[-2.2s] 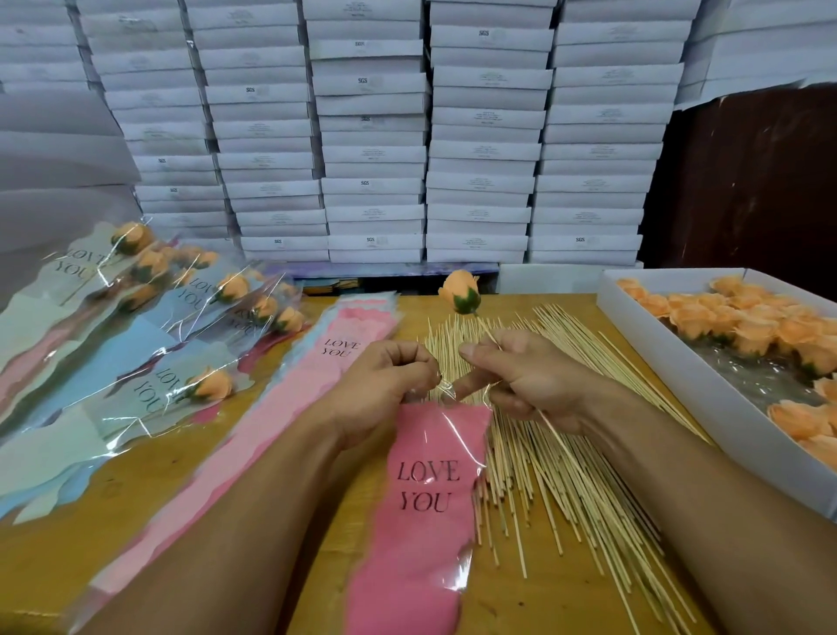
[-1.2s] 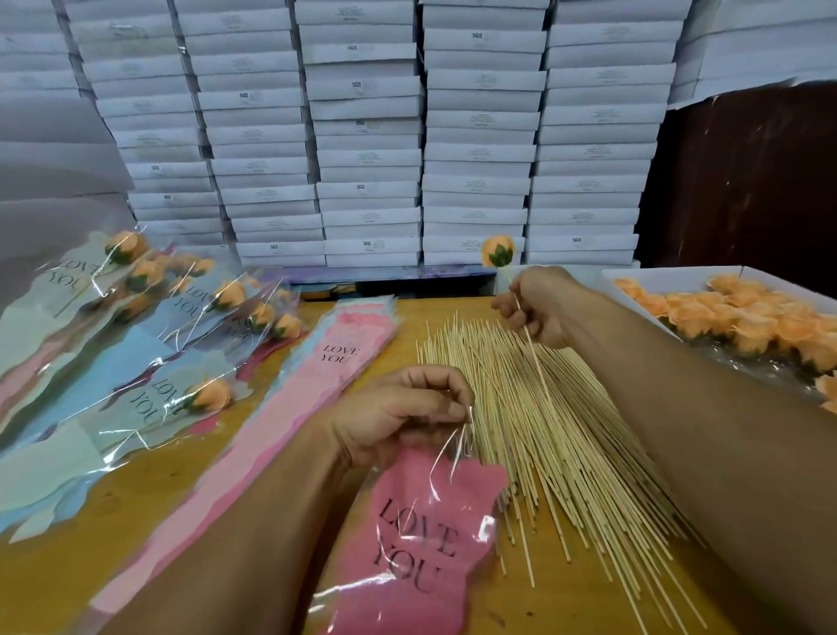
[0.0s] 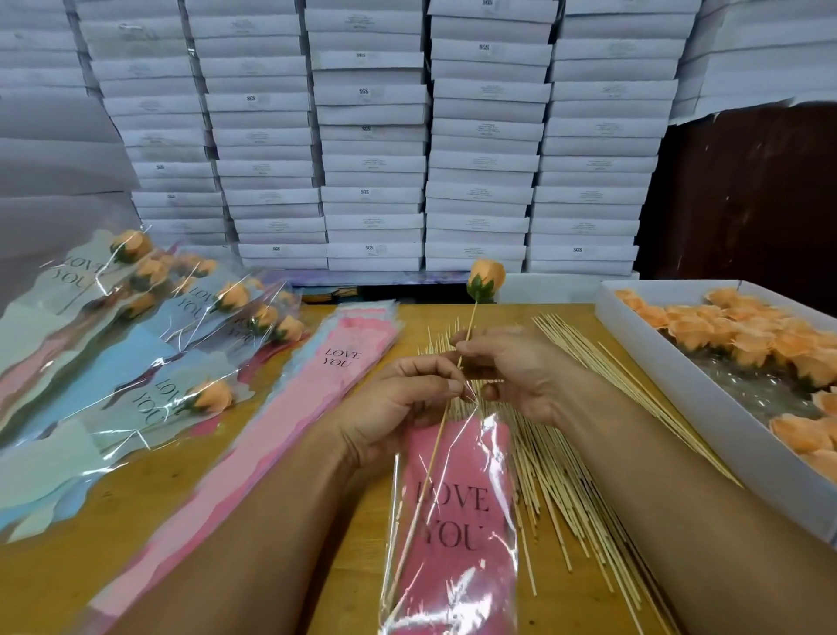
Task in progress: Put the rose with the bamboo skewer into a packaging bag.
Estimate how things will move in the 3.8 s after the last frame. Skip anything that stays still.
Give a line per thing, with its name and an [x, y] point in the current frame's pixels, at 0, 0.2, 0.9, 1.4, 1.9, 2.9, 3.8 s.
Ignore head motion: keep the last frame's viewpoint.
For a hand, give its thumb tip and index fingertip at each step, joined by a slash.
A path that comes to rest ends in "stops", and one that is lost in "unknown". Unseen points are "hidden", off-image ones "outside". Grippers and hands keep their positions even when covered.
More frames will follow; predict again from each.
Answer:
orange rose on a bamboo skewer: [484, 281] [474, 286] [480, 355] [472, 371] [463, 403] [453, 453] [381, 388]
dark pink LOVE YOU packaging bag: [454, 530] [466, 532] [465, 546] [486, 543] [490, 540] [438, 559] [433, 508]
left hand: [467, 395]/[463, 391] [464, 390]/[457, 387] [468, 399]/[469, 396] [456, 374]/[456, 373] [454, 369]/[457, 368] [450, 361]/[448, 366] [341, 305]/[333, 312]
right hand: [457, 346]/[449, 346] [453, 341]/[444, 364] [478, 338]/[472, 336] [465, 331]/[453, 361] [454, 335]/[456, 379] [445, 356]/[455, 390] [419, 487]/[435, 495]

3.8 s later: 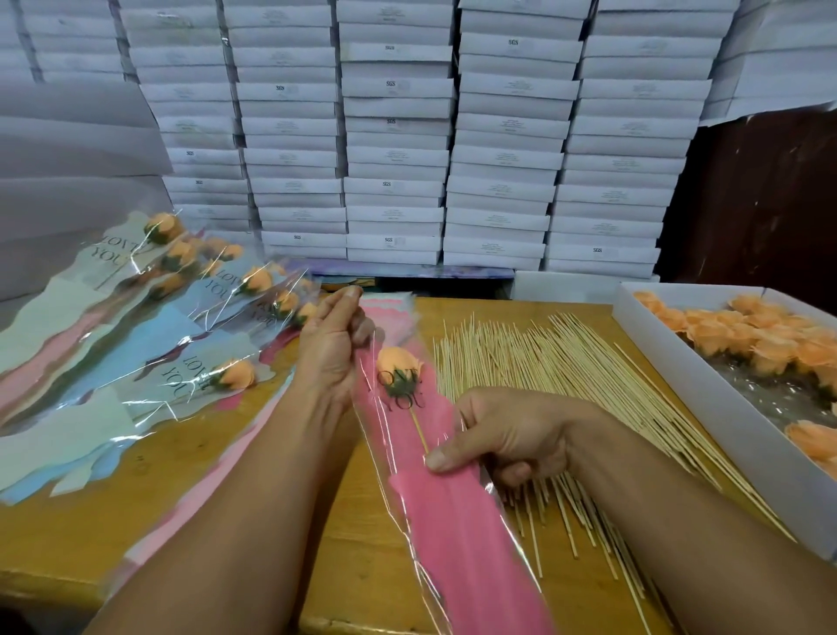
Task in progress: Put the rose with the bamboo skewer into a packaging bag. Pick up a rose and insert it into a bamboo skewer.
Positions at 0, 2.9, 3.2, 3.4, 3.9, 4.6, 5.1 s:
orange rose on a bamboo skewer: [399, 373] hidden [128, 236] stops
dark pink LOVE YOU packaging bag: [445, 491] hidden [50, 311] [50, 311] [50, 311] hidden hidden

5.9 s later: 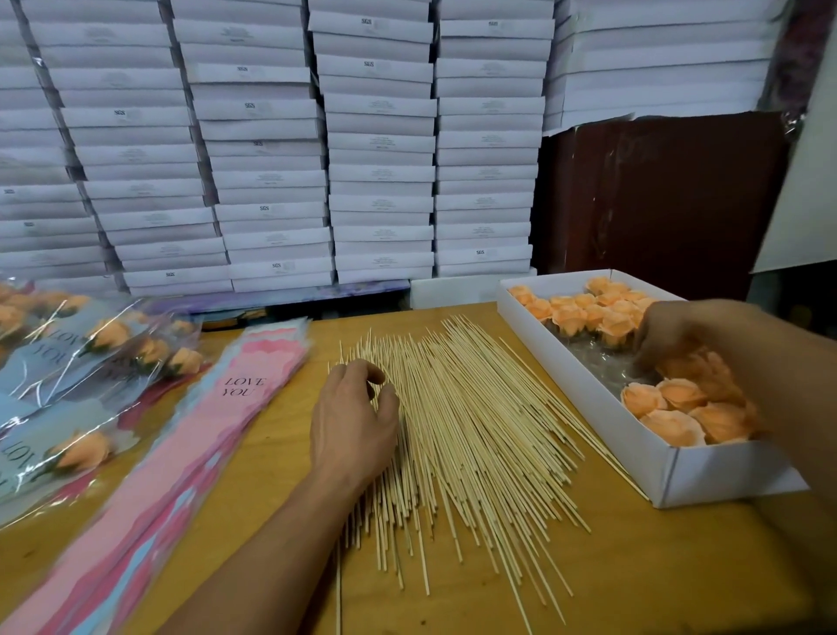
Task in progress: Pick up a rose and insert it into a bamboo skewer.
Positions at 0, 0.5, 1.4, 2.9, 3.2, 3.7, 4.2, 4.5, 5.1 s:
orange rose head: hidden [697, 365] [508, 314] [353, 368] [350, 365] [327, 348] [315, 347] stops
thin bamboo skewer: hidden hidden hidden [428, 455] [430, 453] [436, 475] [448, 468] stops
left hand: [385, 378]/[382, 375] [384, 379]/[380, 378] [422, 380]/[414, 366] [351, 352]/[367, 351] [338, 350]/[353, 349] [307, 338]/[321, 337] stops
right hand: [630, 372]/[644, 357] [674, 381]/[662, 363] [490, 313]/[501, 328] [410, 386]/[421, 395] [415, 368]/[400, 358] [372, 382]/[335, 374] [352, 377]/[322, 346] stops

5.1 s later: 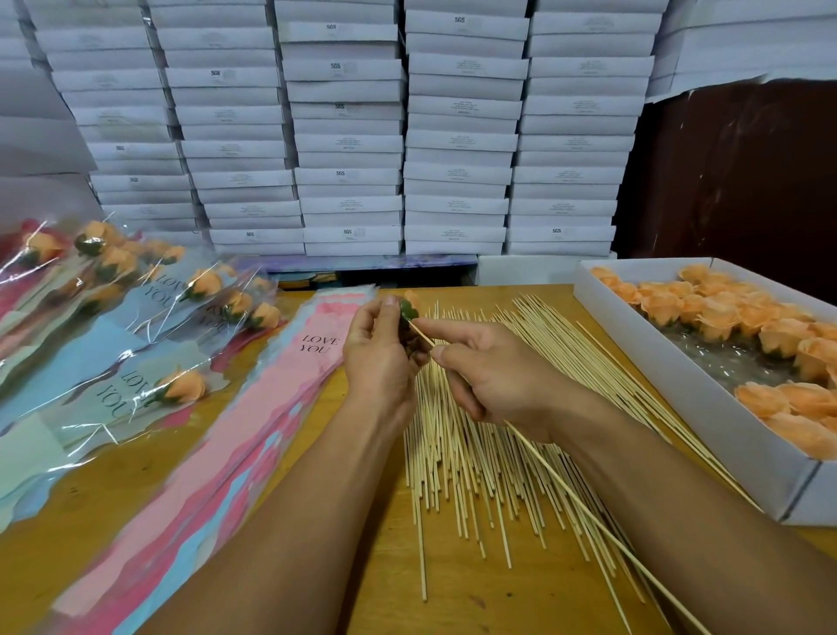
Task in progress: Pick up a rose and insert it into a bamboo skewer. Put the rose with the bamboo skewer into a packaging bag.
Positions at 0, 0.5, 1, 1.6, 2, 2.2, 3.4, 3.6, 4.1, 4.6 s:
light pink LOVE YOU packaging bag: [228, 432] [228, 432] [228, 432] [259, 438] [254, 465] [257, 491] [455, 509] [457, 509] [442, 518] [443, 514]
orange rose head: [402, 312] [400, 320] [431, 302] [442, 306] [449, 302] [462, 302] [474, 273] [489, 274] [487, 295] [470, 298]
thin bamboo skewer: [536, 452] [534, 455] [530, 441] [524, 445] [532, 444] [524, 448] [510, 437] [507, 438] [509, 457] [532, 453]
left hand: [392, 300]/[403, 302] [400, 305]/[408, 308] [420, 316]/[402, 308] [322, 358]/[316, 372] [324, 350]/[318, 366] [340, 358]/[332, 373] [426, 357]/[404, 319] [423, 350]/[409, 323] [413, 356]/[406, 358] [407, 356]/[403, 351]
right hand: [436, 348]/[408, 313] [436, 352]/[407, 347] [461, 335]/[439, 349] [469, 341]/[447, 354] [467, 332]/[455, 350] [450, 332]/[454, 353] [436, 361]/[479, 341] [436, 364]/[480, 343] [428, 372]/[472, 354] [440, 328]/[450, 355]

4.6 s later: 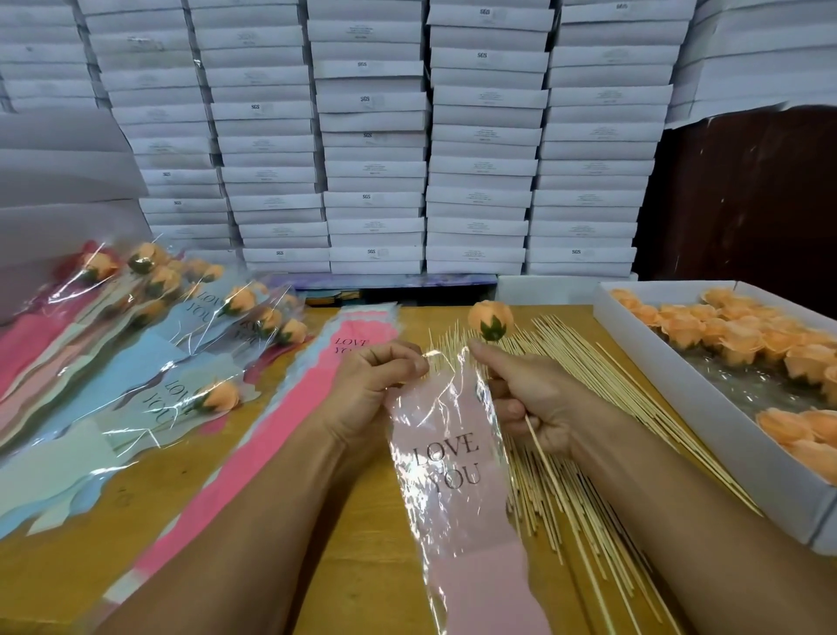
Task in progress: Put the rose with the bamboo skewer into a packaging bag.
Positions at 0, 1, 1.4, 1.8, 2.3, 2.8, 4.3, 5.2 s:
light pink LOVE YOU packaging bag: [464, 524] [398, 531] [402, 537] [424, 541] [454, 524] [427, 533] [436, 543] [452, 551]
orange rose head: [490, 319] [542, 245] [540, 247] [499, 271] [434, 300] [470, 324] [453, 388] [455, 363]
thin bamboo skewer: [549, 471] [487, 344] [496, 349] [465, 387] [447, 451] [445, 483] [452, 517] [463, 508]
left hand: [429, 373]/[426, 369] [448, 417]/[474, 420] [443, 414]/[448, 424] [449, 403]/[445, 413] [440, 371]/[446, 380] [455, 401]/[454, 409] [446, 358]/[435, 384] [408, 318]/[448, 361]
right hand: [461, 348]/[471, 374] [525, 286]/[515, 281] [526, 290]/[515, 286] [482, 314]/[471, 322] [434, 349]/[416, 367] [472, 315]/[459, 322] [439, 372]/[441, 373] [455, 358]/[444, 354]

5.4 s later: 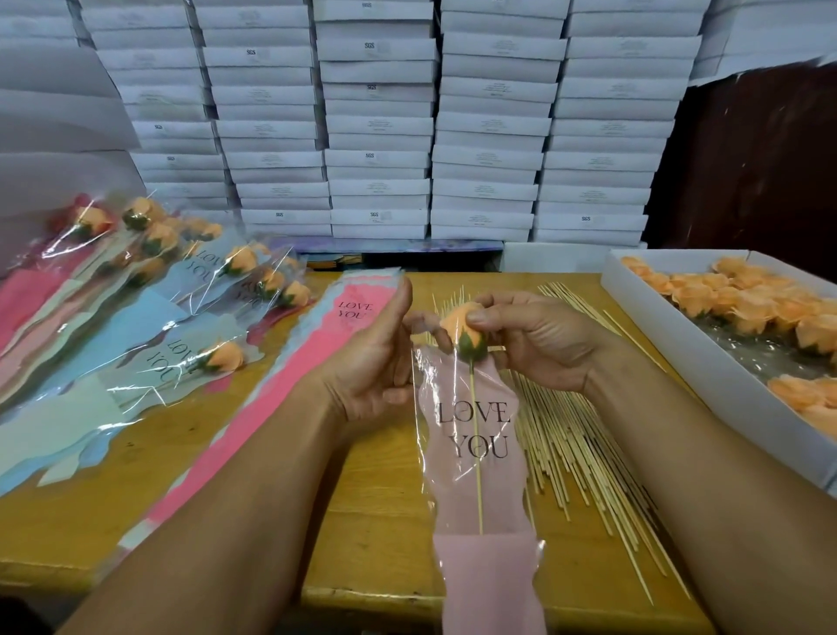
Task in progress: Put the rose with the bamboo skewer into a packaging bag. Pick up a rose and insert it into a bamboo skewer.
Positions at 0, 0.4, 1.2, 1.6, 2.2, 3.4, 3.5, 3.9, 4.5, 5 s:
light pink LOVE YOU packaging bag: [479, 508] [492, 507] [419, 458] [441, 448] [355, 373] outside outside [21, 306] [39, 249] [39, 249]
orange rose head: [466, 329] [466, 364] [515, 329] [535, 308] [344, 221] [87, 194] [89, 197] [106, 221] [108, 206] [108, 206]
thin bamboo skewer: [476, 465] [486, 494] [482, 373] [503, 352] [354, 256] hidden hidden hidden hidden hidden
left hand: [416, 279]/[459, 338] [436, 286]/[454, 331] [476, 367]/[465, 395] [453, 444]/[457, 435] [371, 350]/[370, 345] [6, 299]/[13, 295] [20, 300]/[18, 306] [76, 311]/[52, 314] [105, 260]/[49, 271] [433, 248]/[436, 272]
right hand: [467, 324]/[460, 321] [455, 328]/[455, 346] [532, 284]/[527, 289] [555, 260]/[579, 261] [368, 419]/[381, 446] [376, 411]/[371, 425] [377, 410]/[370, 423] [383, 409]/[374, 421] [385, 401]/[377, 413] [459, 373]/[425, 390]

